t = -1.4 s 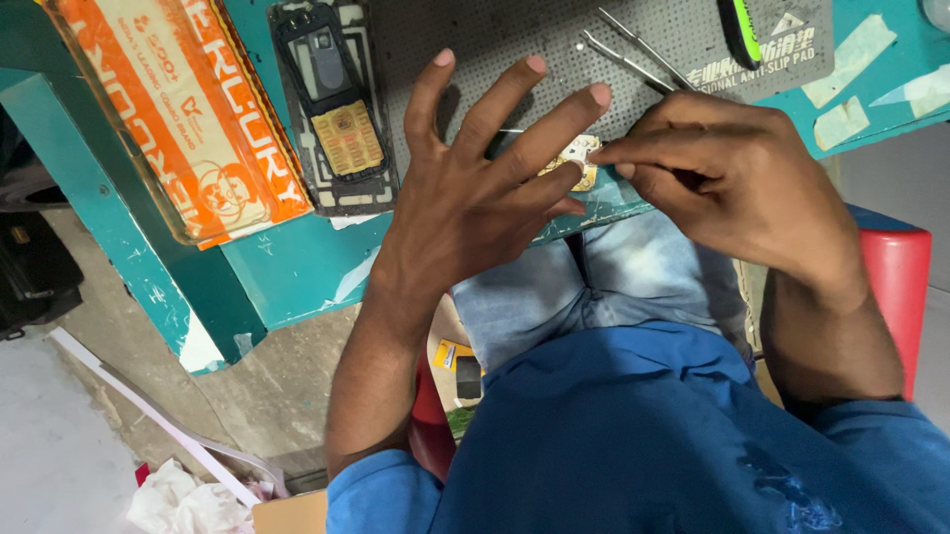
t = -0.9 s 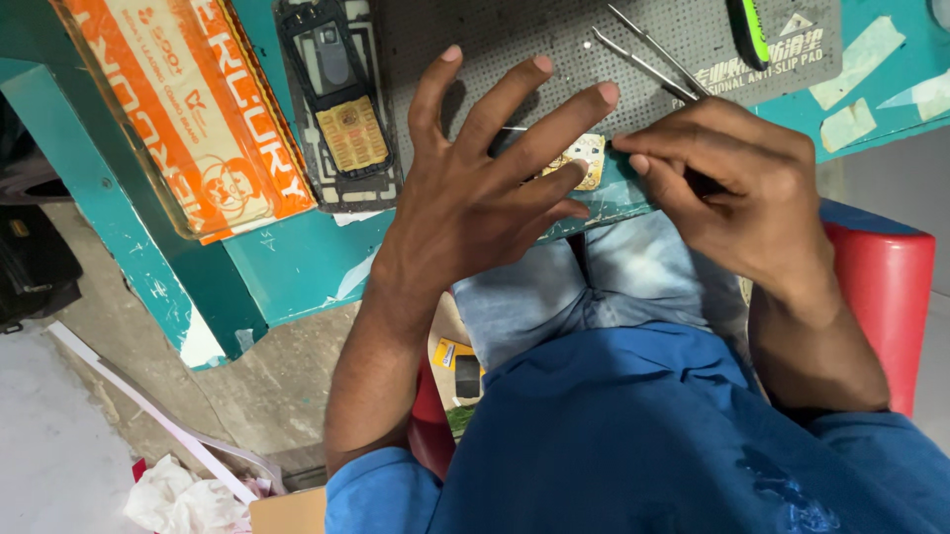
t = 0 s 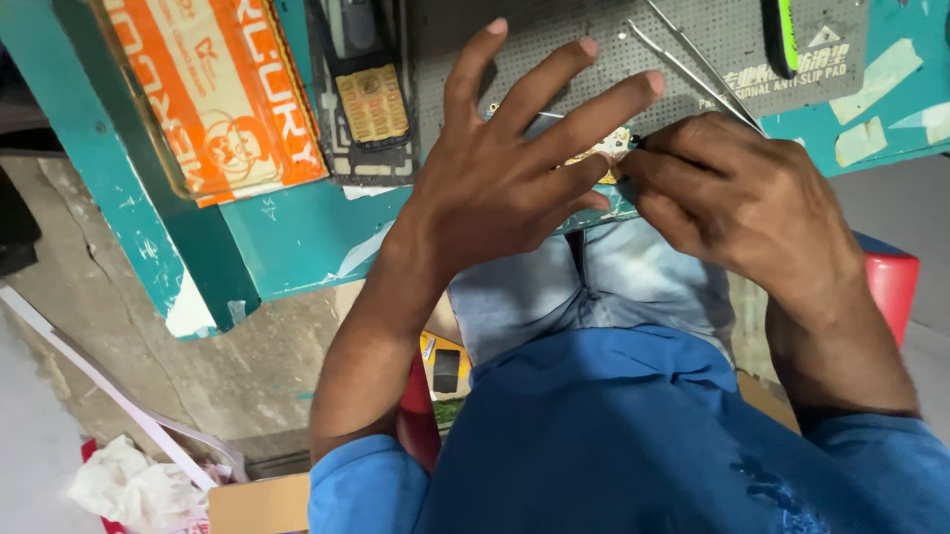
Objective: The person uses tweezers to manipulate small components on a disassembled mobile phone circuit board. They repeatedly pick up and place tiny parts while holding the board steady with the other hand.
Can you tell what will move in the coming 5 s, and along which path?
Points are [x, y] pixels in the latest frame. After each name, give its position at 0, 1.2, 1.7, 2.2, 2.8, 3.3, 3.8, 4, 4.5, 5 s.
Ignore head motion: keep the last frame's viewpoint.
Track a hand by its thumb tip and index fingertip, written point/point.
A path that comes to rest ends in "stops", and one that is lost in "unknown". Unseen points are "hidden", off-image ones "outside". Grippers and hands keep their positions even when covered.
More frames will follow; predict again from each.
metal tweezers: [698, 71] [713, 120] [662, 171] [664, 173] [695, 173] [901, 193] [869, 156] [812, 152] [751, 153] [767, 125]
phone circuit board: [594, 151] [574, 150] [585, 149] [583, 149] [588, 149] [564, 165] stops
left hand: [582, 215]/[600, 164] [579, 210]/[572, 179] [579, 213]/[577, 180] [595, 215]/[592, 170] [578, 193]/[588, 154] [596, 210]/[585, 105] [572, 218]/[589, 109] [585, 210]/[580, 123] [560, 138]/[544, 108] [535, 118]/[515, 129]
right hand: [640, 183]/[624, 154] [728, 147]/[730, 131] [684, 183]/[674, 161] [682, 185]/[673, 159] [687, 177]/[693, 148] [911, 216]/[926, 190] [865, 173]/[867, 76] [750, 138]/[769, 79] [696, 136]/[717, 82] [704, 106]/[718, 75]

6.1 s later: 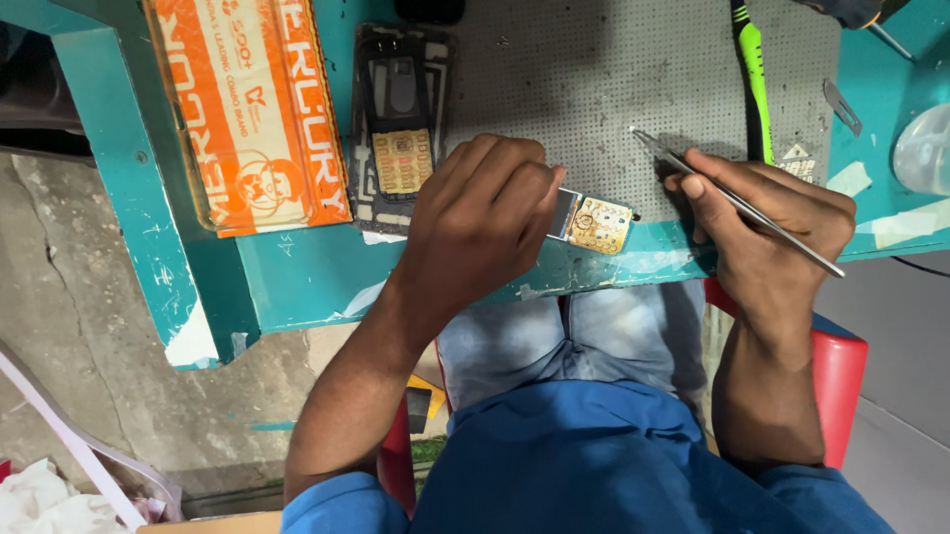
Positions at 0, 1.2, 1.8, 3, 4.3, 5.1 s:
metal tweezers: [738, 203] [735, 205] [732, 214] [672, 280] [686, 309] [767, 279]
phone circuit board: [580, 221] [580, 221] [580, 221] [586, 208] [590, 267] [606, 263]
left hand: [558, 174]/[535, 187] [561, 180]/[540, 190] [565, 182]/[547, 182] [574, 210]/[574, 189] [594, 284]/[575, 254] [596, 257]/[588, 244]
right hand: [687, 170]/[697, 140] [682, 173]/[695, 142] [682, 183]/[692, 155] [638, 241]/[636, 227] [646, 293]/[658, 258] [692, 249]/[715, 203]

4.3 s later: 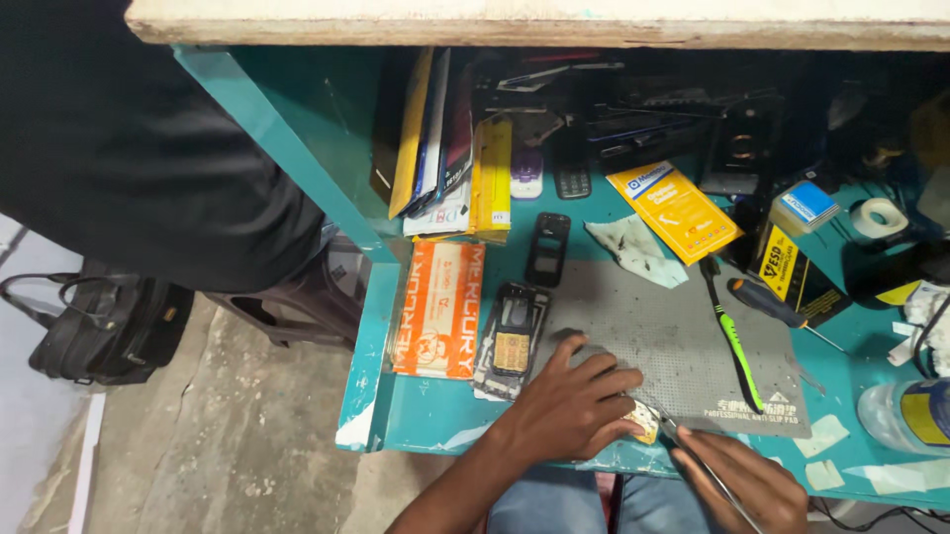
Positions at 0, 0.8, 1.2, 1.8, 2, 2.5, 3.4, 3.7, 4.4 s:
metal tweezers: [710, 475] [765, 452] [760, 456] [732, 475] [728, 474] [722, 470] [724, 471] [729, 474] [747, 473]
phone circuit board: [634, 418] [644, 409] [648, 397] [646, 410] stops
left hand: [636, 437]/[622, 413] [638, 413]/[633, 403] [635, 403]/[640, 389] [639, 415]/[638, 400] [633, 413]/[633, 402] [636, 418]/[631, 405] [635, 428]/[627, 407] [636, 431]/[627, 407] [632, 412]/[629, 400]
right hand: [678, 458]/[685, 428] [708, 422]/[721, 390] [714, 421]/[726, 398] [689, 438]/[702, 423] [690, 440]/[697, 429] [683, 435]/[691, 430] [684, 435]/[693, 432] [691, 435]/[698, 431] [700, 434]/[712, 420]

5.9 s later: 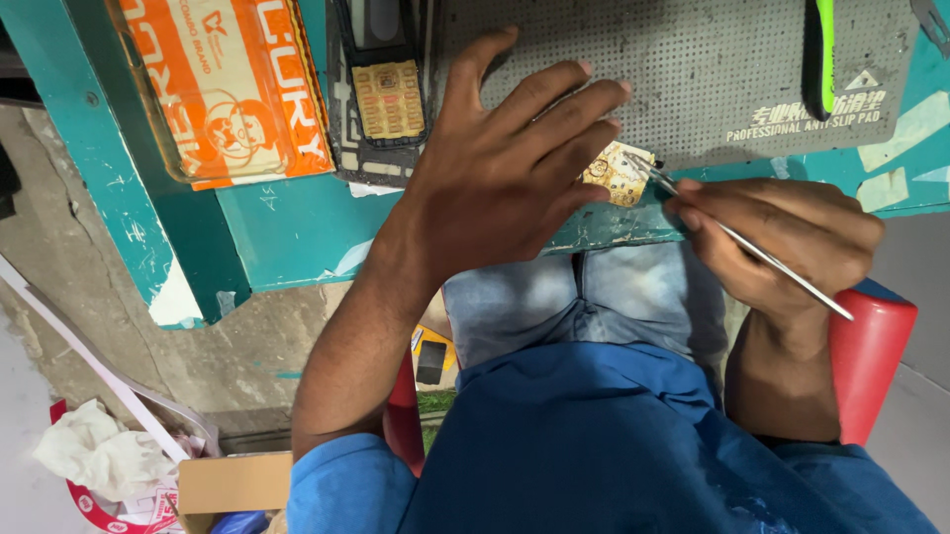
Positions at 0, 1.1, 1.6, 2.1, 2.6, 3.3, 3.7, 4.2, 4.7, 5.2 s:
metal tweezers: [742, 240] [766, 219] [742, 219] [737, 218] [732, 216] [735, 210] [742, 212] [749, 217] stops
phone circuit board: [610, 171] [597, 171] stops
left hand: [595, 201]/[597, 138] [591, 206]/[582, 144] [582, 154]/[565, 143] stops
right hand: [683, 193]/[695, 193] [703, 182]/[720, 149] [674, 178]/[692, 156] [675, 177]/[685, 160] [670, 170]/[681, 157] [669, 171]/[682, 152] [673, 173]/[689, 154] [681, 179]/[697, 164] [676, 177]/[699, 158] [693, 172]/[718, 151]

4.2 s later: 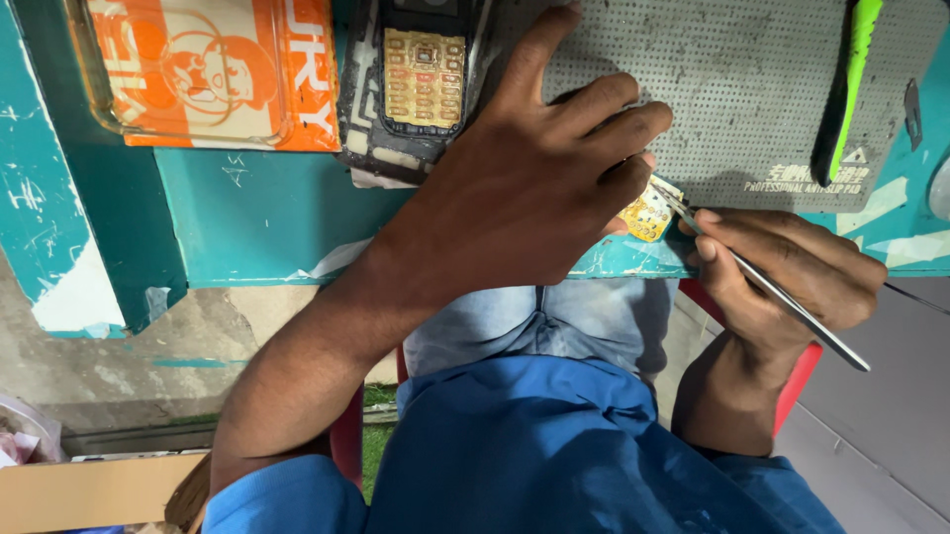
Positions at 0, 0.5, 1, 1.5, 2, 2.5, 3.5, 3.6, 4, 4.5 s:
metal tweezers: [762, 277] [762, 275] [766, 273] [810, 265] [869, 273] [929, 280] [903, 263] [901, 263] [891, 261] [880, 258]
phone circuit board: [643, 206] [643, 203] [645, 204] [646, 201] [654, 196] [665, 195] stops
left hand: [619, 188]/[606, 166] [619, 180]/[604, 165] [619, 188]/[603, 168] [606, 230]/[626, 161] [605, 261]/[657, 151] [635, 267]/[656, 149] [644, 260]/[671, 148] [642, 259]/[666, 151] stops
right hand: [700, 224]/[717, 213] [697, 222]/[720, 207] [714, 221]/[739, 203] [764, 213]/[783, 192] [835, 204]/[861, 189] [927, 199]/[947, 194] [896, 201]/[926, 191] [890, 199]/[925, 191] [885, 199]/[915, 190] [876, 200]/[899, 194]

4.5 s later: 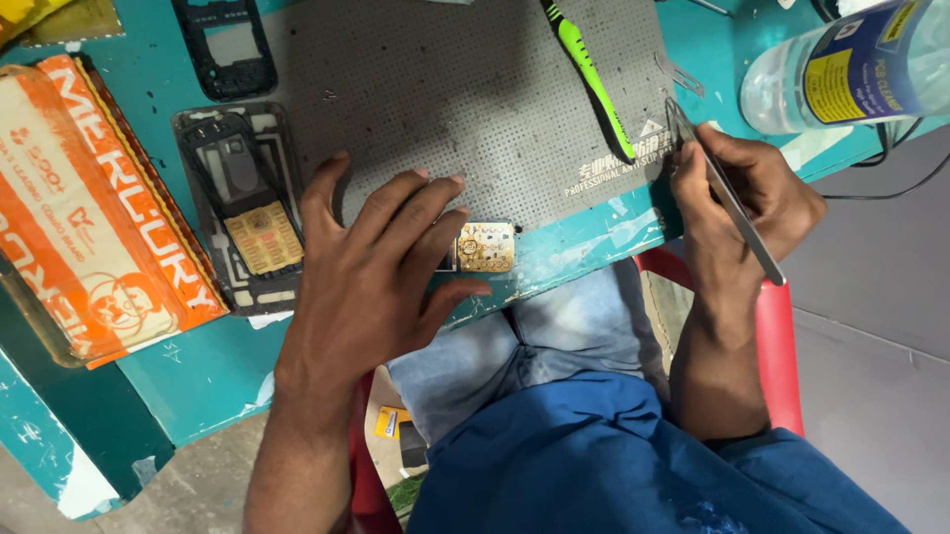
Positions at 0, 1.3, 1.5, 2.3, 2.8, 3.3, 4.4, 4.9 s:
metal tweezers: [727, 194] [596, 298] [596, 296] [593, 293] [598, 293] [597, 289] [592, 285] [589, 288]
phone circuit board: [472, 246] [467, 256] [465, 256] [465, 256] [465, 255] [469, 249] [461, 256] [456, 258]
left hand: [492, 295]/[458, 218] [473, 306]/[442, 230] [470, 302]/[439, 233] [469, 291]/[439, 233] [468, 298]/[448, 231] [467, 335]/[459, 281] [491, 339]/[457, 282] [480, 338]/[470, 268]
right hand: [692, 153]/[707, 139] [536, 265]/[549, 255] [535, 266]/[547, 253] [530, 266]/[543, 251] [530, 267]/[542, 249] [530, 270]/[540, 250] [534, 267]/[537, 250] [527, 269]/[532, 254]

